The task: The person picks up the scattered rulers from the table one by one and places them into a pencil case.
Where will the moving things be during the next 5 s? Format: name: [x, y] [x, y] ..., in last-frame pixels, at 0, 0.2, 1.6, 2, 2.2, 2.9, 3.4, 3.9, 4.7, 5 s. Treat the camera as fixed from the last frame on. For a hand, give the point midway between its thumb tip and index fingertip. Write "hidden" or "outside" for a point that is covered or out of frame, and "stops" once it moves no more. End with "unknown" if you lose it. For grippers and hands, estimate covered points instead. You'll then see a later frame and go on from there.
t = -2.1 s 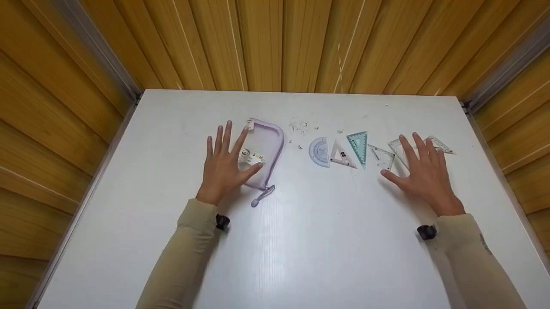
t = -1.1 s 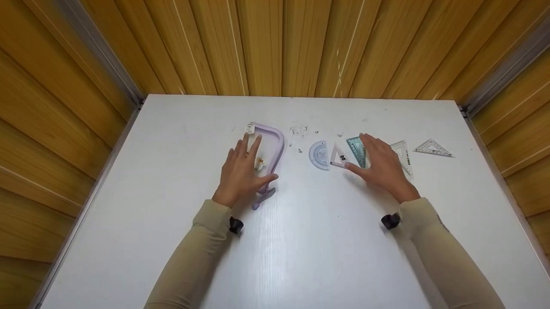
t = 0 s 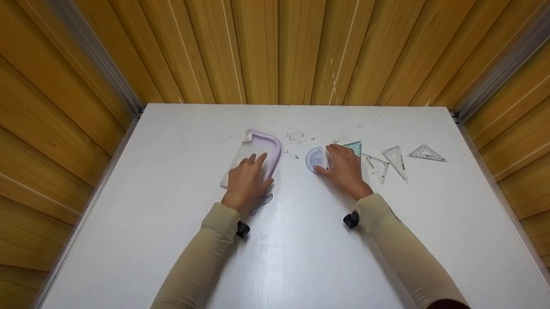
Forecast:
pale blue protractor: [315, 160] [315, 160] [316, 155] [315, 156] [315, 156] [315, 157] [314, 157] [314, 156] [316, 154] [321, 147]
left hand: [274, 169] [273, 170] [262, 166] [261, 166] [262, 167] [260, 165] [258, 163] stops
right hand: [326, 160] [325, 161] [327, 162] [328, 162] [329, 162] [330, 163] [326, 162] [326, 162] [331, 154] [335, 151]

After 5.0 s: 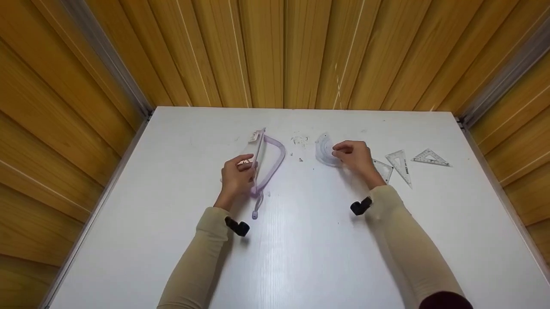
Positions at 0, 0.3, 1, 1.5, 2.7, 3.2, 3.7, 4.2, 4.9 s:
pale blue protractor: [325, 150] [328, 148] [335, 146] [336, 146] [329, 143] [318, 143] [304, 144] [293, 144] [275, 148]
right hand: [339, 154] [342, 154] [348, 150] [349, 147] [340, 143] [330, 144] [317, 143] [302, 145] [284, 150]

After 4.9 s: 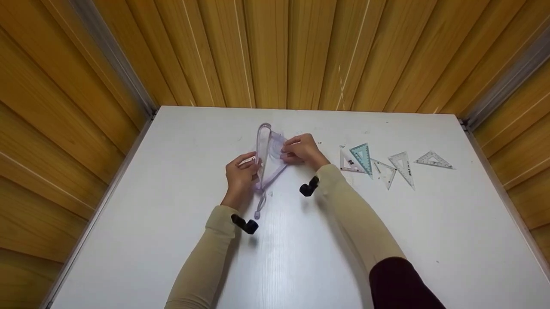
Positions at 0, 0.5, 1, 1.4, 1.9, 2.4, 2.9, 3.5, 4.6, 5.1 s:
right hand: [287, 151] [282, 155] [282, 158] [282, 158] [283, 159] [283, 160] [290, 155] [296, 143] [323, 138] [343, 142]

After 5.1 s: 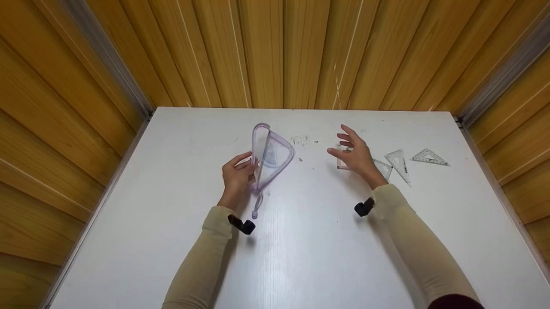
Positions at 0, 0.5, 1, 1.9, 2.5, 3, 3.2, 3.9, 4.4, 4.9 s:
right hand: [339, 140] [352, 143] [354, 153] [351, 163] stops

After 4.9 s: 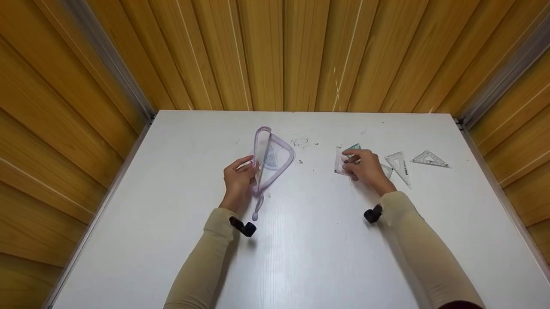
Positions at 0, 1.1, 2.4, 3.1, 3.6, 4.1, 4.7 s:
clear pink triangle ruler: [341, 162] [344, 160] [334, 144] [321, 142] [310, 142] [299, 142] [287, 145]
right hand: [347, 163] [352, 158] [340, 144] [328, 141] [318, 140] [307, 141] [296, 144]

